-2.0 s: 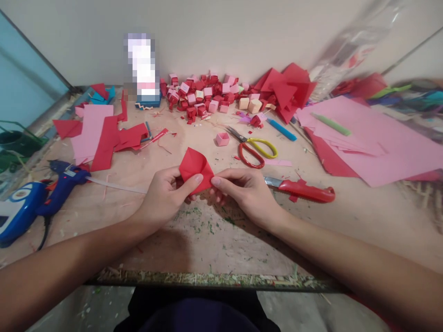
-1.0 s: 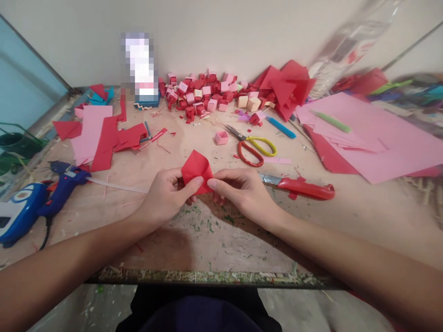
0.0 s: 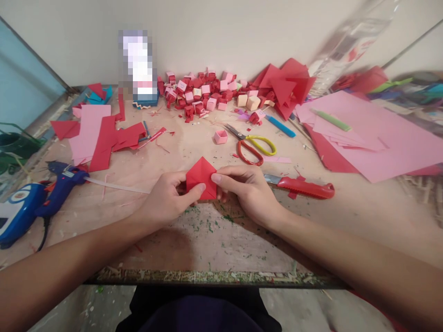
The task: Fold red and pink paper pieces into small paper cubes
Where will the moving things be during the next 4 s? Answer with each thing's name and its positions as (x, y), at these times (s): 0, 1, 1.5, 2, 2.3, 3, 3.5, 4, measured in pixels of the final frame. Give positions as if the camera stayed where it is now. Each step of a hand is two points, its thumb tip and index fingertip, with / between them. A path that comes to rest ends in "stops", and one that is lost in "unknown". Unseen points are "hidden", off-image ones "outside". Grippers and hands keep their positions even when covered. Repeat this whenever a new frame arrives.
folded red paper piece: (202, 178) (204, 188) (201, 188) (204, 190) (205, 190) (202, 188) (201, 192) (199, 192)
left hand: (206, 185)/(202, 194) (197, 173)/(203, 173) (200, 177)/(202, 175) (203, 173)/(203, 180) (202, 174)/(204, 181) (198, 173)/(200, 179) (202, 178)/(202, 185) (202, 178)/(202, 189)
right hand: (210, 176)/(215, 191) (211, 176)/(204, 175) (212, 174)/(202, 176) (207, 176)/(209, 188) (207, 175)/(209, 190) (215, 167)/(223, 193) (209, 179)/(209, 191) (208, 178)/(208, 192)

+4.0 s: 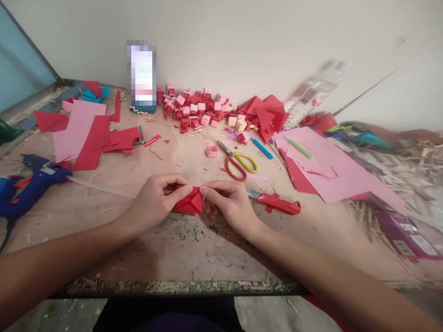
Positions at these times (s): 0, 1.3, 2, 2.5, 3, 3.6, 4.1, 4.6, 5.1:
folded red paper piece: (189, 200) (194, 187) (194, 188) (191, 191) (192, 188) (194, 187) (196, 186) (194, 190) (195, 189)
left hand: (194, 188)/(192, 198) (194, 191)/(196, 186) (197, 188)/(196, 186) (193, 188)/(195, 187) (194, 187)/(198, 184) (195, 194)/(198, 184) (192, 179)/(188, 182) (196, 184)/(193, 186) (194, 186)/(193, 183)
right hand: (199, 188)/(198, 201) (197, 189)/(196, 194) (198, 189)/(198, 197) (204, 183)/(193, 185) (200, 182)/(195, 184) (195, 190)/(192, 194) (200, 184)/(196, 178) (196, 189)/(197, 191) (199, 188)/(195, 191)

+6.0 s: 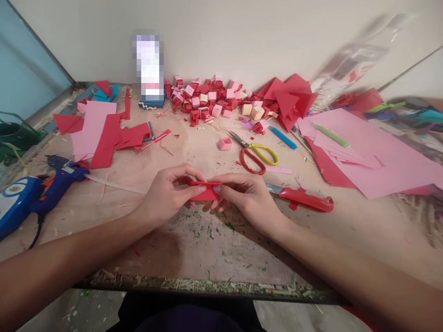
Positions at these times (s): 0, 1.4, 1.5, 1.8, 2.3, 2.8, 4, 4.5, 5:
folded red paper piece: (206, 191) (210, 183) (209, 184) (207, 186) (205, 191) (209, 185) stops
left hand: (208, 187)/(204, 184) (206, 181)/(206, 175) (205, 179)/(204, 174) (213, 190)/(207, 180) (203, 186)/(204, 189) (212, 185)/(206, 178) (198, 181)/(204, 181) (197, 179)/(202, 179) (207, 177)/(206, 182)
right hand: (213, 187)/(205, 186) (214, 185)/(209, 185) (214, 186)/(209, 188) (214, 188)/(208, 189) (217, 180)/(203, 182) (212, 181)/(210, 179) (211, 184)/(209, 182) (210, 183)/(209, 184) (207, 189)/(207, 187)

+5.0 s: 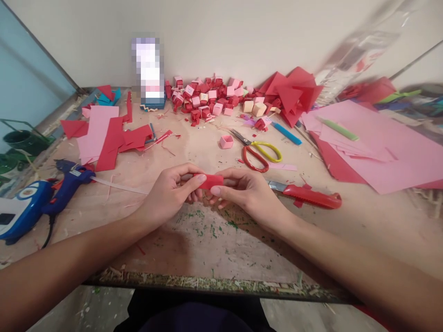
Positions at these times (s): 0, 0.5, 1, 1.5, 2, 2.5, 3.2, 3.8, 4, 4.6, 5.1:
folded red paper piece: (210, 182) (210, 183) (210, 184) (210, 184) (210, 183) (210, 181) (212, 190) (213, 187) (211, 183) (212, 181) (214, 178)
left hand: (208, 176)/(207, 181) (208, 176)/(207, 183) (201, 177)/(207, 180) (200, 177)/(202, 180) (208, 176)/(205, 187) (211, 181)/(209, 182) (212, 183)/(211, 191) (210, 181)/(210, 186) (212, 186)/(211, 180) (212, 184)/(212, 180) (208, 179)/(213, 175)
right hand: (208, 188)/(209, 186) (209, 186)/(210, 190) (212, 182)/(214, 187) (211, 184)/(213, 190) (209, 182)/(210, 189) (214, 178)/(213, 188) (212, 183)/(211, 196) (209, 187)/(210, 200) (209, 187)/(212, 201) (213, 183)/(219, 199) (210, 193)/(210, 192)

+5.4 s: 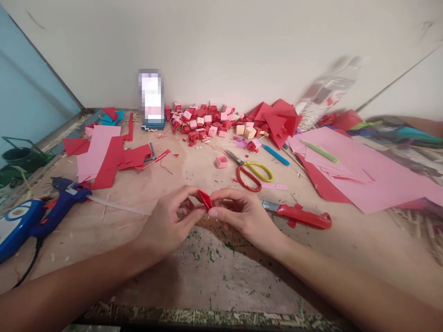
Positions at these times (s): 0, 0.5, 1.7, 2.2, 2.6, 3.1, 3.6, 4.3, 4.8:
folded red paper piece: (206, 200) (205, 202) (206, 199) (207, 200) (209, 202) (205, 206) (206, 210) (206, 204) (205, 206)
left hand: (205, 206)/(206, 198) (209, 212)/(210, 186) (202, 197)/(204, 204) (202, 197)/(203, 200) (208, 201)/(204, 196) (201, 201)/(203, 201) (196, 202)/(204, 209) (204, 205)/(206, 199) (212, 213)/(210, 200)
right hand: (204, 211)/(207, 203) (207, 203)/(208, 200) (210, 202)/(209, 204) (211, 202)/(210, 205) (212, 201)/(207, 203) (210, 206)/(203, 206) (217, 193)/(203, 208) (209, 201)/(206, 201) (206, 206)/(205, 203)

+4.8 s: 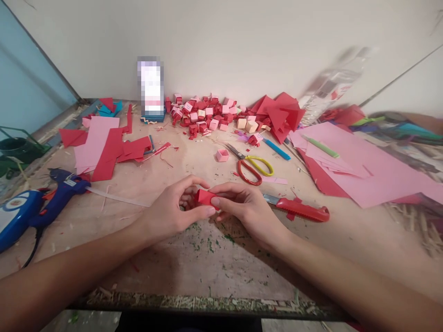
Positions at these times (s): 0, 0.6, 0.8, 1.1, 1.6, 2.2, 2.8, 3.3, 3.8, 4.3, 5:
left hand: (213, 206)/(211, 192) (206, 192)/(204, 196) (206, 191)/(205, 201) (205, 190)/(205, 196) (207, 197)/(209, 197) (207, 199)/(213, 201) (205, 197)/(211, 204) (205, 198)/(210, 207) (205, 192)/(206, 203) (203, 186)/(203, 196) (209, 201)/(205, 209)
right hand: (208, 198)/(206, 195) (206, 197)/(205, 200) (207, 196)/(206, 200) (209, 195)/(207, 198) (210, 196)/(203, 199) (211, 198)/(206, 201) (210, 199)/(207, 200) (211, 201)/(206, 206) (205, 204)/(200, 208) (200, 206)/(198, 213) (205, 203)/(201, 209)

